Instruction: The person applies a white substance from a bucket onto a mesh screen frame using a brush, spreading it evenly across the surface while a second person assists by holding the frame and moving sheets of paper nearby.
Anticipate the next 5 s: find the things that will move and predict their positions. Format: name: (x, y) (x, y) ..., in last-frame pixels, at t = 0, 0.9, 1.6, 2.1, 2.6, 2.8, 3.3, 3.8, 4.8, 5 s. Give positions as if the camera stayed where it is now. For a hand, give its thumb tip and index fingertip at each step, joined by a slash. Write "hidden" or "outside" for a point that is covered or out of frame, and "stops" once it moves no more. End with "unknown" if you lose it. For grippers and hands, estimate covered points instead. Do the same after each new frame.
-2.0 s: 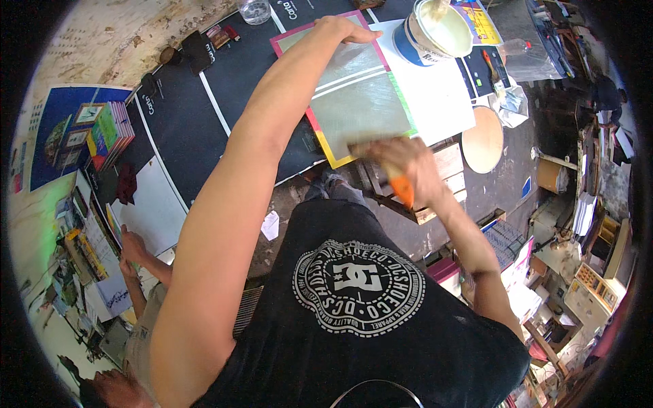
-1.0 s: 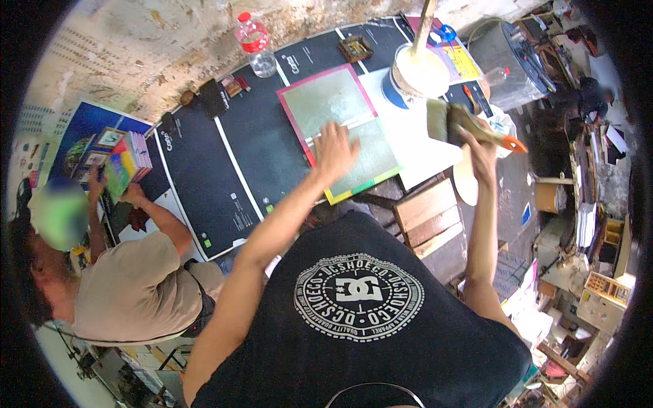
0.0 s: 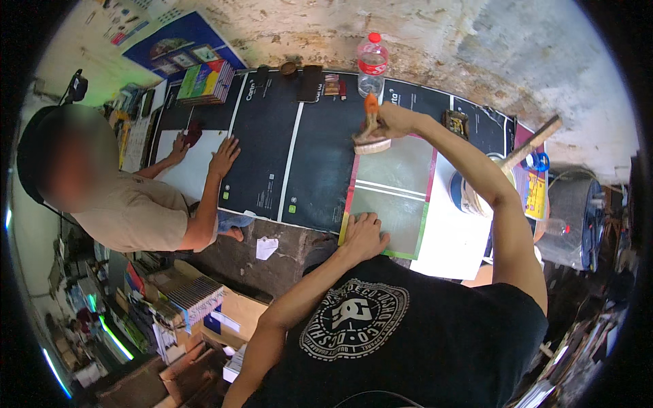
wide brush with orange handle: (371, 126) (385, 102) (482, 235) (420, 201) (398, 185) (438, 237) (442, 348) (520, 224) (514, 186) (505, 169)
gray panel with multicolored border: (390, 190) (390, 190) (390, 190) (384, 189) (367, 185) (375, 189) (290, 169) (192, 165) stops
left hand: (388, 235)/(376, 225) (387, 238)/(377, 225) (362, 191)/(350, 175) (361, 170)/(355, 166) (349, 164)/(344, 170) (348, 164)/(343, 168) (272, 155)/(271, 157) (267, 163)/(290, 170) (317, 216)/(312, 204) (345, 223)/(344, 199)
right hand: (374, 124)/(377, 120) (378, 121)/(385, 113) (475, 225)/(481, 227) (419, 198)/(425, 205) (398, 186)/(408, 189) (433, 226)/(438, 232) (446, 348)/(444, 350) (519, 216)/(522, 216) (512, 165)/(517, 165) (490, 166)/(501, 146)

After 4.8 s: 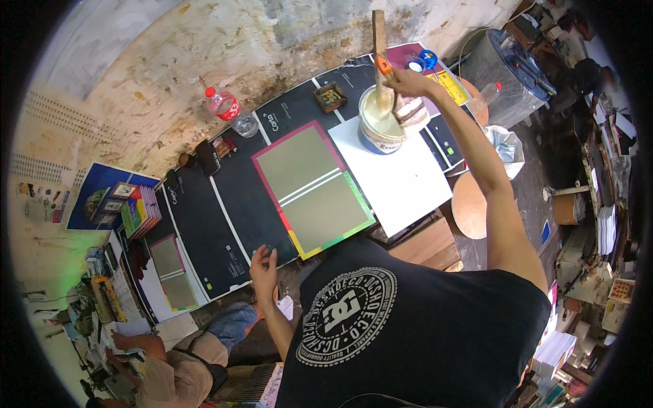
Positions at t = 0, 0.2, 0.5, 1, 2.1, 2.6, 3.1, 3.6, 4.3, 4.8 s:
wide brush with orange handle: (400, 94) (372, 90) (296, 152) (345, 191) (384, 192) (307, 158) (340, 164) (400, 176) (333, 230) (365, 193)
left hand: (274, 253)/(265, 248) (296, 241)/(280, 225) (318, 251)/(294, 215) (320, 259)/(295, 215) (317, 259)/(291, 214) stops
right hand: (380, 82)/(388, 78) (357, 101)/(353, 79) (297, 151)/(299, 137) (338, 192)/(347, 189) (361, 192)/(374, 199) (295, 167)/(304, 159) (325, 167)/(334, 167) (377, 175)/(387, 174) (329, 225)/(341, 232) (358, 195)/(367, 195)

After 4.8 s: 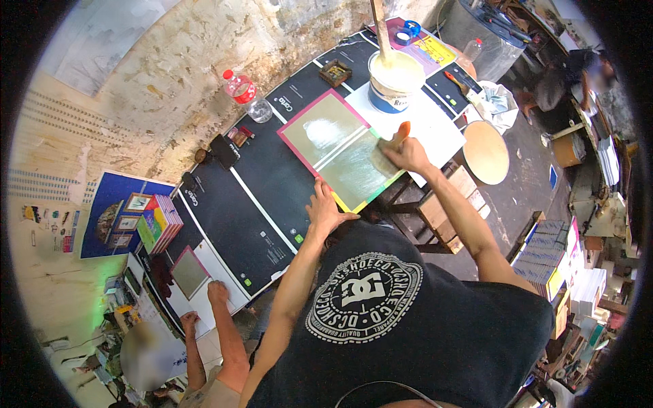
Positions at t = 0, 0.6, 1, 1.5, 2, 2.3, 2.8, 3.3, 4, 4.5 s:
wide brush with orange handle: (394, 144) (353, 95) (314, 113) (332, 89) (347, 86) (367, 97) (384, 100) (398, 110) (364, 178) (381, 143)
left hand: (356, 218)/(322, 180) (356, 221)/(319, 183) (354, 222)/(320, 184) (342, 215)/(319, 189) (352, 223)/(320, 184) (353, 224)/(319, 185) (356, 220)/(322, 182) stops
right hand: (389, 146)/(396, 146) (339, 104)/(349, 101) (315, 115)/(315, 112) (329, 93)/(331, 86) (342, 95)/(343, 88) (355, 101)/(364, 100) (365, 105)/(374, 112) (379, 114)/(387, 122) (361, 173)/(374, 182) (377, 143)/(383, 140)

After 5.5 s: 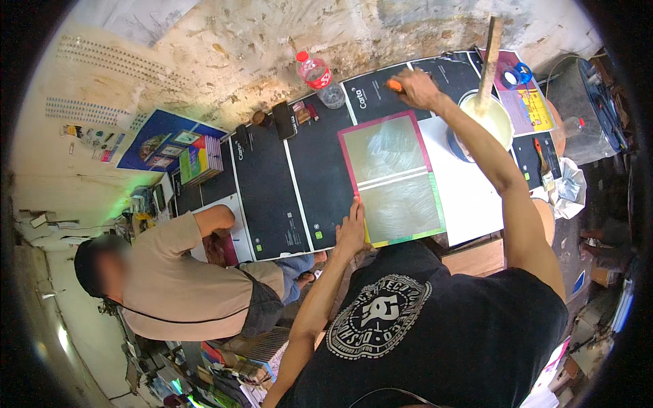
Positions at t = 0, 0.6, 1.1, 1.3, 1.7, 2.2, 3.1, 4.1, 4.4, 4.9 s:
wide brush with orange handle: (402, 88) (358, 132) (342, 123) (333, 119) (341, 111) (394, 107) (454, 160) (351, 197) (311, 179) (317, 167)
left hand: (368, 249)/(358, 204) (371, 253)/(360, 206) (372, 252)/(361, 205) (371, 252)/(359, 207) (371, 251)/(359, 205) (370, 251)/(358, 204) (373, 250)/(358, 201) (406, 121)/(394, 132) (413, 126)/(409, 126) (419, 128)/(408, 128)
right hand: (394, 99)/(393, 89) (355, 137)/(358, 126) (339, 126)/(337, 118) (338, 131)/(339, 119) (341, 128)/(343, 118) (390, 112)/(391, 104) (440, 157)/(447, 160) (355, 199)/(346, 188) (325, 178)/(322, 167) (326, 165)/(325, 156)

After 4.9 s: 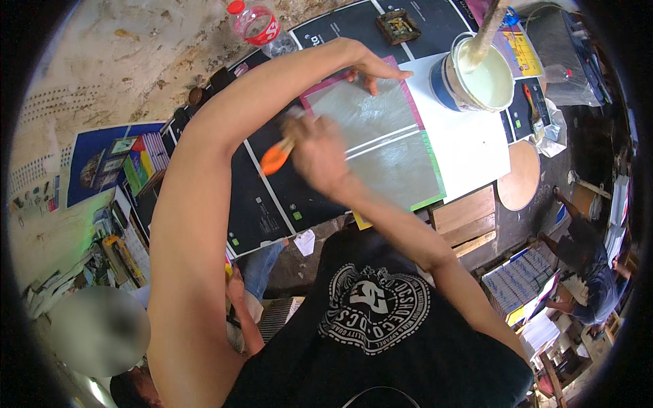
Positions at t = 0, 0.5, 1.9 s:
wide brush with orange handle: (285, 143) (350, 132) (333, 222)
right hand: (296, 138)/(293, 126) (342, 152)/(339, 132) (345, 221)/(334, 206)

